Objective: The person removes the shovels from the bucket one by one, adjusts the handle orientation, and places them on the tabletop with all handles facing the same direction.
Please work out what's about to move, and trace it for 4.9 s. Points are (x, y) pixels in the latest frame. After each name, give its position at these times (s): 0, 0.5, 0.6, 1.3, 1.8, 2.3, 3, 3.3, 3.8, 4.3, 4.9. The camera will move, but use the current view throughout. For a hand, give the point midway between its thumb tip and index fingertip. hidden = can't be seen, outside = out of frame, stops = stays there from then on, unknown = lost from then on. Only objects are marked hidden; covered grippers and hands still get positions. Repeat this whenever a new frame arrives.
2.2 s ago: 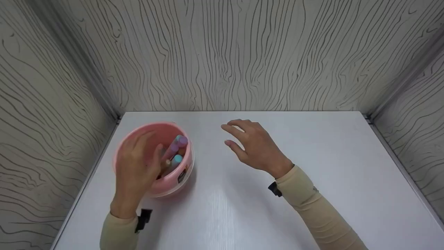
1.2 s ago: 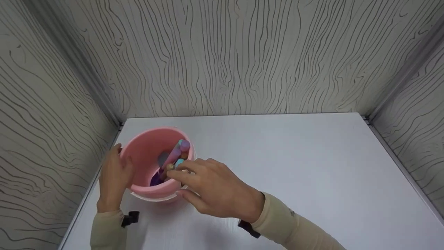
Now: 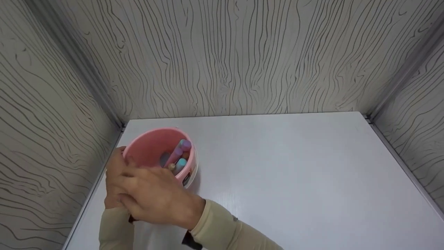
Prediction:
purple shovel with pink handle: (174, 156) hidden hidden hidden (162, 169) (160, 161) (163, 147) (165, 142) (177, 144) (194, 146) (209, 149)
right hand: (123, 200) (153, 155) (157, 154) (171, 167) (171, 165) (172, 160) (177, 154) (178, 149) (189, 154) (207, 160) (221, 166)

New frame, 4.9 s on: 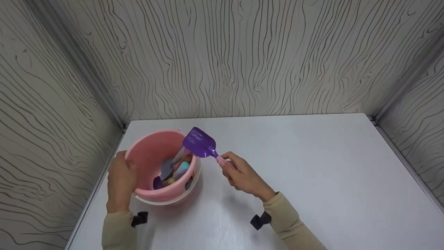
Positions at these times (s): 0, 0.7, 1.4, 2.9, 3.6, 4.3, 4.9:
purple shovel with pink handle: (212, 153) (222, 158) (223, 164) (226, 171) (226, 172) (225, 174) (225, 165)
right hand: (224, 169) (230, 174) (227, 178) (226, 181) (227, 188) (228, 196) (225, 178)

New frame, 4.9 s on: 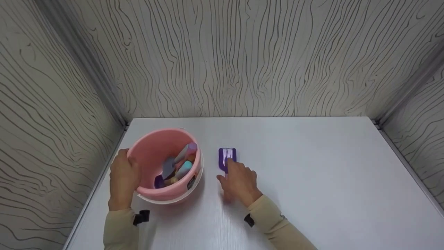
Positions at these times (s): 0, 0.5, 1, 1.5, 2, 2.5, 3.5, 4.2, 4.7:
light blue shovel: (176, 160) (176, 160) (176, 160) (176, 160) (176, 160) (173, 160) (167, 159) (175, 138) (183, 127)
right hand: (227, 178) (215, 148) (188, 139) (182, 158) (185, 164) unknown

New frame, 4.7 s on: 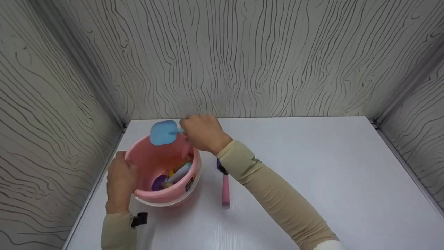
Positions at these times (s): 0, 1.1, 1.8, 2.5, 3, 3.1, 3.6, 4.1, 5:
light blue shovel: (180, 131) (215, 136) (238, 149) (247, 164) (253, 173) (252, 174) (250, 174) (248, 174) (248, 171)
right hand: (191, 138) (223, 144) (242, 158) (252, 173) (257, 181) (256, 181) (253, 180) (252, 181) (250, 175)

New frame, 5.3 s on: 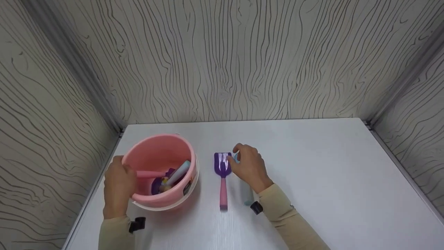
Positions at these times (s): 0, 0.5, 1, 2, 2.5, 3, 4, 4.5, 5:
purple shovel with pink handle: (160, 174) (160, 174) (160, 174) (141, 173) (143, 168) hidden hidden (161, 158) (164, 145)
right hand: (235, 162) (196, 151) (166, 175) (149, 188) (152, 179) unknown

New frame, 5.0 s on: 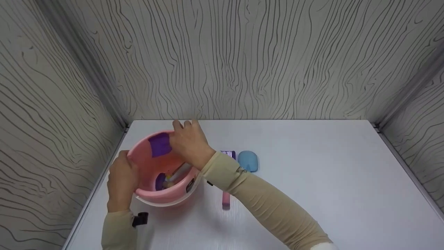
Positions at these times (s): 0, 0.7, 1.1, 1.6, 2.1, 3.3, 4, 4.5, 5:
purple shovel with pink handle: (169, 142) (186, 134) (204, 136) (234, 138) (255, 154) (273, 172) (273, 175) stops
right hand: (185, 145) (198, 141) (214, 143) (240, 148) (261, 162) (279, 180) (279, 184) (274, 184) (275, 185)

